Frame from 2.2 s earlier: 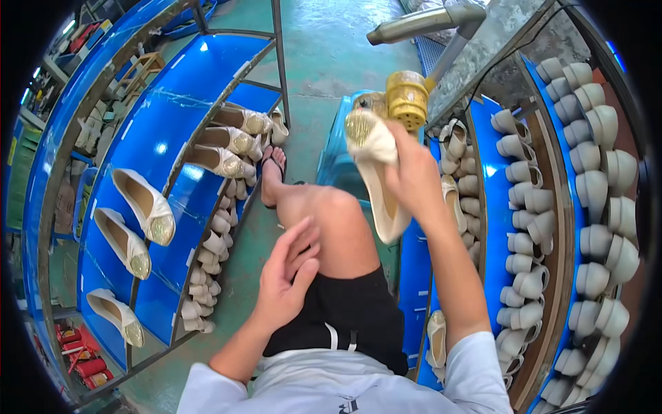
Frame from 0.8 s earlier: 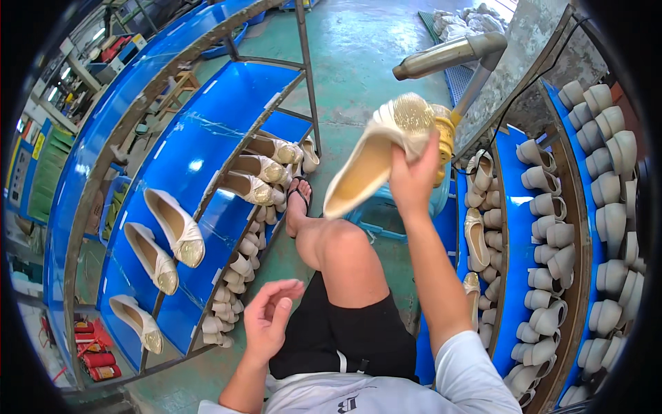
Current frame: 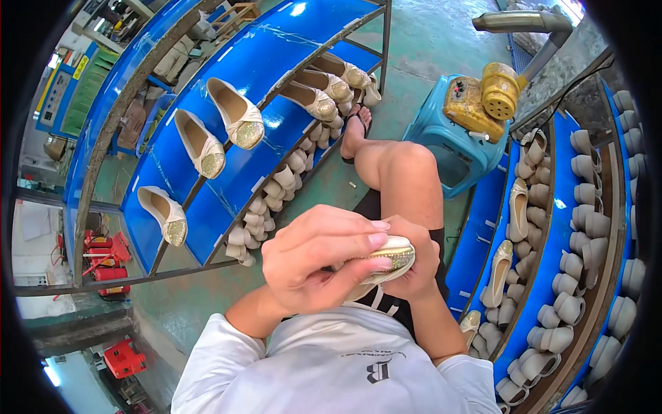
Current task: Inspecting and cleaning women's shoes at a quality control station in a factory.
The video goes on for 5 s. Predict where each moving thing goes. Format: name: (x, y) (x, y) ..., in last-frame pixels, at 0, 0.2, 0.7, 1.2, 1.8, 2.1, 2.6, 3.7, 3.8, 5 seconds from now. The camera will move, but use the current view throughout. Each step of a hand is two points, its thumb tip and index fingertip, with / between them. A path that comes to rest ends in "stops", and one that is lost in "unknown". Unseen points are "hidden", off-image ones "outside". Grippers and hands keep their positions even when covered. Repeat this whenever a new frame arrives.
cream flat shoe with gold toe: (381, 261) (368, 255) (379, 254) (379, 255) (371, 238) (368, 212) (417, 61) (406, 184) (406, 192) (399, 231)
left hand: (389, 267)/(382, 233) (378, 262)/(378, 226) (386, 264)/(387, 228) (371, 260)/(374, 234) (367, 247)/(358, 216) (369, 259)/(333, 137) (427, 59)/(413, 52) (396, 209)/(394, 156) (391, 221)/(390, 165) (386, 258)/(387, 206)
right hand: (355, 264)/(381, 228) (352, 260)/(375, 226) (362, 258)/(382, 229) (386, 251)/(377, 228) (378, 236)/(371, 206) (383, 218)/(385, 183) (438, 135)/(459, 120) (448, 186)/(459, 153) (444, 195)/(457, 165) (464, 212)/(447, 188)

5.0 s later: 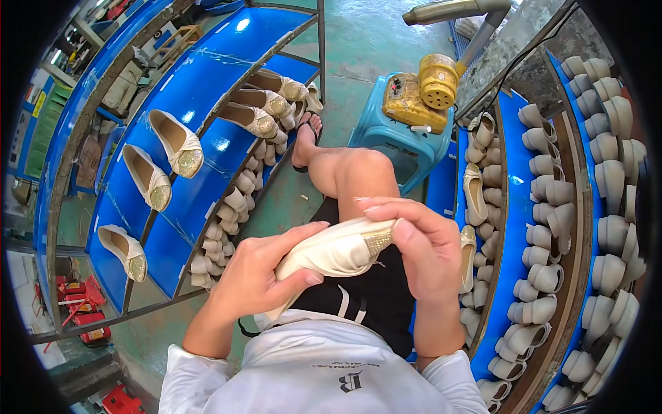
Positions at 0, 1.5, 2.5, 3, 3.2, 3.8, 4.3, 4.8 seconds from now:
cream flat shoe with gold toe: (248, 119) (248, 119) (248, 119) (248, 119) (248, 119) (247, 116) (303, 141) (385, 120)
left hand: (324, 280)/(321, 228) (243, 226)/(290, 180) (409, 225)/(413, 238) (371, 212)/(376, 220) (305, 158)/(320, 160) (259, 111)/(264, 119) (292, 192)/(287, 174) (351, 189)/(343, 148)
right hand: (394, 225)/(372, 203) (364, 307)/(380, 296) unknown

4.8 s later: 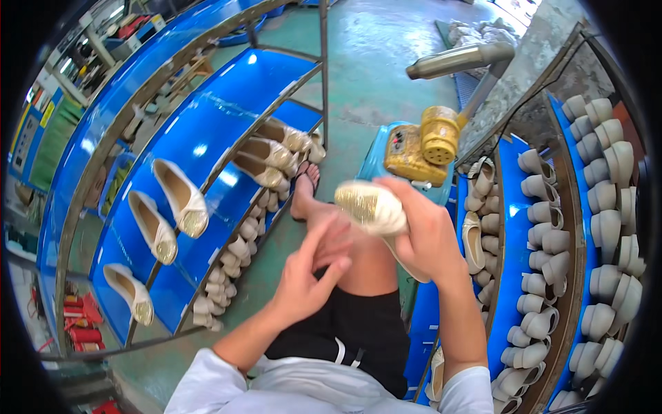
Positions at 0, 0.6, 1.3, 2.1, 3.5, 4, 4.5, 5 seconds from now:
cream flat shoe with gold toe: (381, 219) (378, 114) (385, 117) (313, 355) (319, 345) (320, 348) (316, 344) (338, 339)
left hand: (348, 264)/(342, 224) (309, 276)/(312, 265) (300, 278)/(304, 267) (327, 343)/(315, 320) (314, 347)/(304, 326) (316, 344)/(307, 324) (326, 348)/(310, 317) (321, 362)/(319, 266)
right hand: (401, 219)/(386, 178) (392, 108)/(401, 91) (402, 112)/(416, 97) (296, 337)/(317, 301) (323, 333)/(313, 310) (333, 327)/(321, 307) (333, 325)/(328, 302) (322, 334)/(339, 302)

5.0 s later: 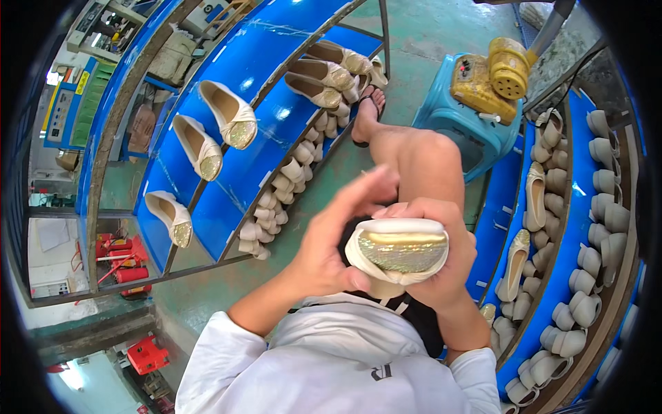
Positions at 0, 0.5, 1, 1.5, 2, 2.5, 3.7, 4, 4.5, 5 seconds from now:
cream flat shoe with gold toe: (398, 252) (393, 213) (400, 214) (404, 109) (444, 6) (445, 105) (399, 267) (394, 277) (392, 272) (425, 262)
left hand: (366, 289)/(379, 172) (395, 253)/(380, 173) (405, 262)/(392, 171) (422, 120)/(406, 87) (466, 18)/(433, 7) (445, 127)/(436, 81) (395, 298)/(396, 235) (391, 297)/(398, 247) (375, 269)/(404, 239) (400, 273)/(430, 232)
right hand: (373, 257)/(399, 214) outside (416, 408)/outside (451, 283)/(454, 300) (404, 211)/(400, 196) (487, 188)/(514, 161) (428, 280)/(444, 247) (473, 257)/(441, 231) (430, 294)/(449, 230) (374, 326)/(398, 304)

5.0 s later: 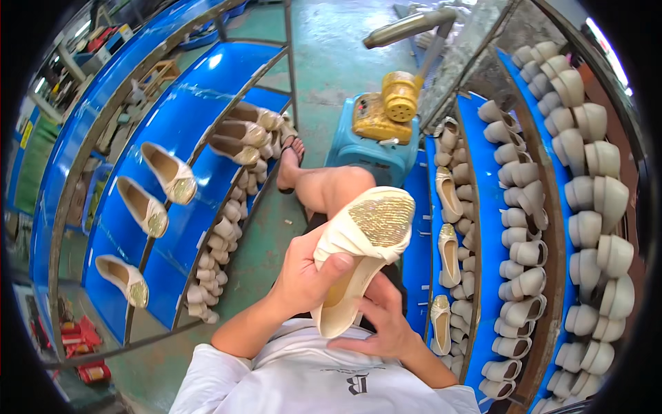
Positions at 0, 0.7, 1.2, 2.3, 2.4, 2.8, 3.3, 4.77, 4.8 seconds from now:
cream flat shoe with gold toe: (359, 255) (546, 396) hidden hidden hidden hidden hidden hidden hidden
cream flat shoe with gold toe: (235, 150) hidden hidden (233, 155) (229, 157) (264, 197) (316, 209) (349, 90) (349, 90)
left hand: (341, 257)/(355, 230) (370, 245)/(399, 238) (415, 286)/(427, 282) (242, 153)/(251, 161) (233, 157)/(243, 164) (250, 231)/(250, 221) (308, 231)/(304, 184) (277, 217)/(278, 207) (277, 218)/(277, 207)

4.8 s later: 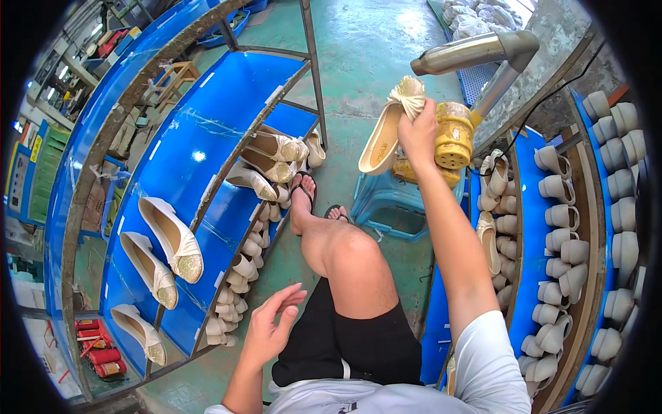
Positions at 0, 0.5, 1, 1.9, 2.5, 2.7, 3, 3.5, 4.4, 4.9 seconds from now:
cream flat shoe with gold toe: (390, 126) (347, 334) (330, 377) (325, 373) (311, 379) (304, 386) (319, 392) (316, 390) (341, 199) (368, 86)
left hand: (297, 306)/(298, 287) (312, 365)/(292, 320) (331, 386)/(318, 376) (331, 383)/(316, 369) (319, 397)/(297, 375) (316, 405)/(290, 382) (318, 404)/(294, 390) (318, 398)/(300, 383) (347, 205)/(330, 186) (387, 94)/(351, 88)
right hand: (410, 111)/(420, 99) (332, 335)/(361, 298) (310, 381)/(325, 351) (310, 371)/(323, 348) (318, 366)/(310, 357) (319, 371)/(309, 363) (330, 376)/(317, 369) (333, 377)/(322, 364) (363, 256)/(399, 223) (371, 245)/(394, 218)

